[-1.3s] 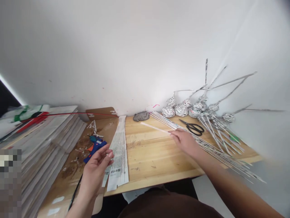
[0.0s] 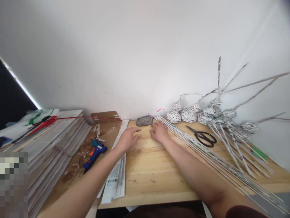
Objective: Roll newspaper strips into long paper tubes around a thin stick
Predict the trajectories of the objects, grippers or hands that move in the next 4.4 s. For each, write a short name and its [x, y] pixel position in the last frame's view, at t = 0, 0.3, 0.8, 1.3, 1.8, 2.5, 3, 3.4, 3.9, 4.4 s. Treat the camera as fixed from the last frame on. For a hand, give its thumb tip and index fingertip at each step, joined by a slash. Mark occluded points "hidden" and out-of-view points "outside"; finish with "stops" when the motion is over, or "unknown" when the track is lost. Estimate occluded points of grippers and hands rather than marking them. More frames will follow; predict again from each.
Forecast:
crumpled gray cloth: [145, 121] [148, 120] [147, 121] [145, 122] [142, 127] [142, 127] [142, 127] [142, 127] [144, 126] [145, 127]
newspaper strip with bold headline: hidden hidden hidden hidden hidden [114, 146] [124, 155] [128, 164] [115, 163] [131, 158]
left hand: [140, 135]/[141, 128] [146, 124]/[145, 122] [148, 126]/[147, 127] [146, 129]/[144, 128] [110, 149]/[111, 149] [111, 159]/[109, 151] [120, 156]/[121, 148] [125, 167]/[127, 158] [108, 167]/[108, 158] [130, 154]/[133, 145]
right hand: [151, 130]/[151, 126] [152, 128]/[152, 128] [150, 130]/[148, 125] [150, 130]/[147, 125] [150, 130]/[147, 124] [136, 136]/[136, 144] [132, 144]/[126, 151] [136, 135]/[134, 138] [145, 132]/[145, 133] [139, 131]/[138, 151]

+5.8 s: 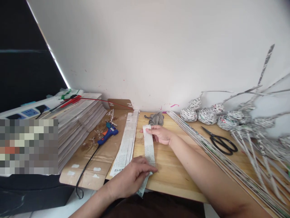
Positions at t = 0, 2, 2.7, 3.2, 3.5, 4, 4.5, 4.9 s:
newspaper strip with bold headline: [150, 154] [118, 197] [140, 170] [140, 167] [142, 168] [141, 167] [141, 166] [142, 165]
newspaper strip with small print: hidden hidden hidden hidden hidden [124, 150] [123, 147] [129, 136]
left hand: [151, 172]/[160, 172] [86, 147]/[109, 148] [121, 146]/[135, 148] [123, 146]/[135, 148] [131, 156]/[140, 156] [123, 190]/[123, 157] [106, 158]/[111, 149] [117, 161]/[123, 154]
right hand: [145, 131]/[143, 132] [139, 170]/[127, 166] [144, 155]/[130, 142] [138, 150]/[130, 143] [139, 146]/[134, 144] [150, 127]/[150, 126] [152, 128]/[150, 127] [150, 130]/[146, 127]

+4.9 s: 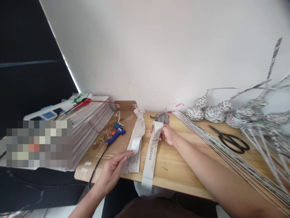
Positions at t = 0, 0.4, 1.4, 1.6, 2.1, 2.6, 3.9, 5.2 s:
newspaper strip with small print: [137, 134] [135, 132] [131, 150] [131, 150] [131, 151] [130, 151] [133, 150] hidden
left hand: [127, 157]/[132, 152] [129, 153]/[133, 145] [147, 126]/[146, 121] [146, 126]/[143, 120] [143, 125]/[141, 120] [143, 126]/[140, 119] [159, 120]/[161, 117] [160, 122]/[162, 123]
right hand: [156, 129]/[153, 126] [155, 129]/[153, 127] [161, 121]/[159, 124] [161, 122]/[158, 124] [161, 122]/[158, 124] [160, 122]/[157, 123] [154, 126]/[153, 129] [162, 121]/[165, 126]

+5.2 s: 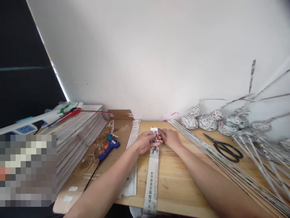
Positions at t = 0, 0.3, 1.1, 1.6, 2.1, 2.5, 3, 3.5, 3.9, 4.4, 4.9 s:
crumpled gray cloth: [161, 133] [161, 125] [159, 126] [159, 126] [159, 126] [157, 126] [153, 126] [156, 123] [156, 123] [154, 124] [157, 125]
right hand: [159, 132]/[162, 136] [166, 127]/[163, 128] [154, 135]/[154, 140] [159, 131]/[157, 125] [162, 131]/[163, 123] [162, 131]/[163, 126] [153, 130]/[156, 126] [157, 125]/[159, 122] [155, 124]/[160, 117] [157, 127]/[156, 123] [157, 134]/[155, 134]

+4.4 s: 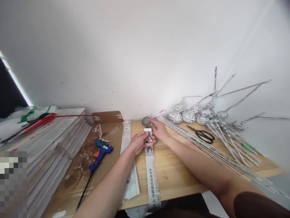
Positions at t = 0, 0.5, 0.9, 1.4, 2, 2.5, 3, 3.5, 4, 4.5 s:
left hand: [149, 132]/[152, 133] [148, 131]/[152, 132] [150, 132]/[154, 135] [150, 132]/[153, 134] [152, 133]/[153, 137] [152, 134]/[154, 138] [154, 135]/[154, 138] [153, 134]/[153, 138] [153, 133]/[154, 138] [155, 135]/[155, 138]
right hand: [150, 124]/[148, 121] [151, 130]/[149, 131] [152, 130]/[149, 134] [153, 129]/[150, 132] [152, 132]/[149, 136] [152, 131]/[151, 135] [152, 131]/[150, 134] [153, 129]/[153, 134] [152, 132]/[150, 135] [152, 132]/[151, 134]

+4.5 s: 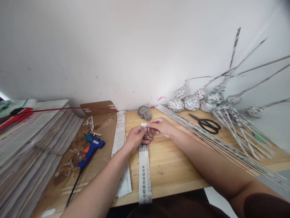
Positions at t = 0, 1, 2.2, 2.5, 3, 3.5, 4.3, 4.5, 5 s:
left hand: [150, 128]/[151, 131] [150, 129]/[151, 131] [148, 128]/[149, 131] [147, 127]/[149, 128] [145, 124]/[147, 128] [145, 124]/[146, 129] [148, 126]/[149, 130] stops
right hand: [147, 124]/[146, 127] [147, 123]/[148, 126] [146, 124]/[149, 127] [149, 120]/[147, 114] [143, 117]/[143, 115] [148, 124]/[145, 124] stops

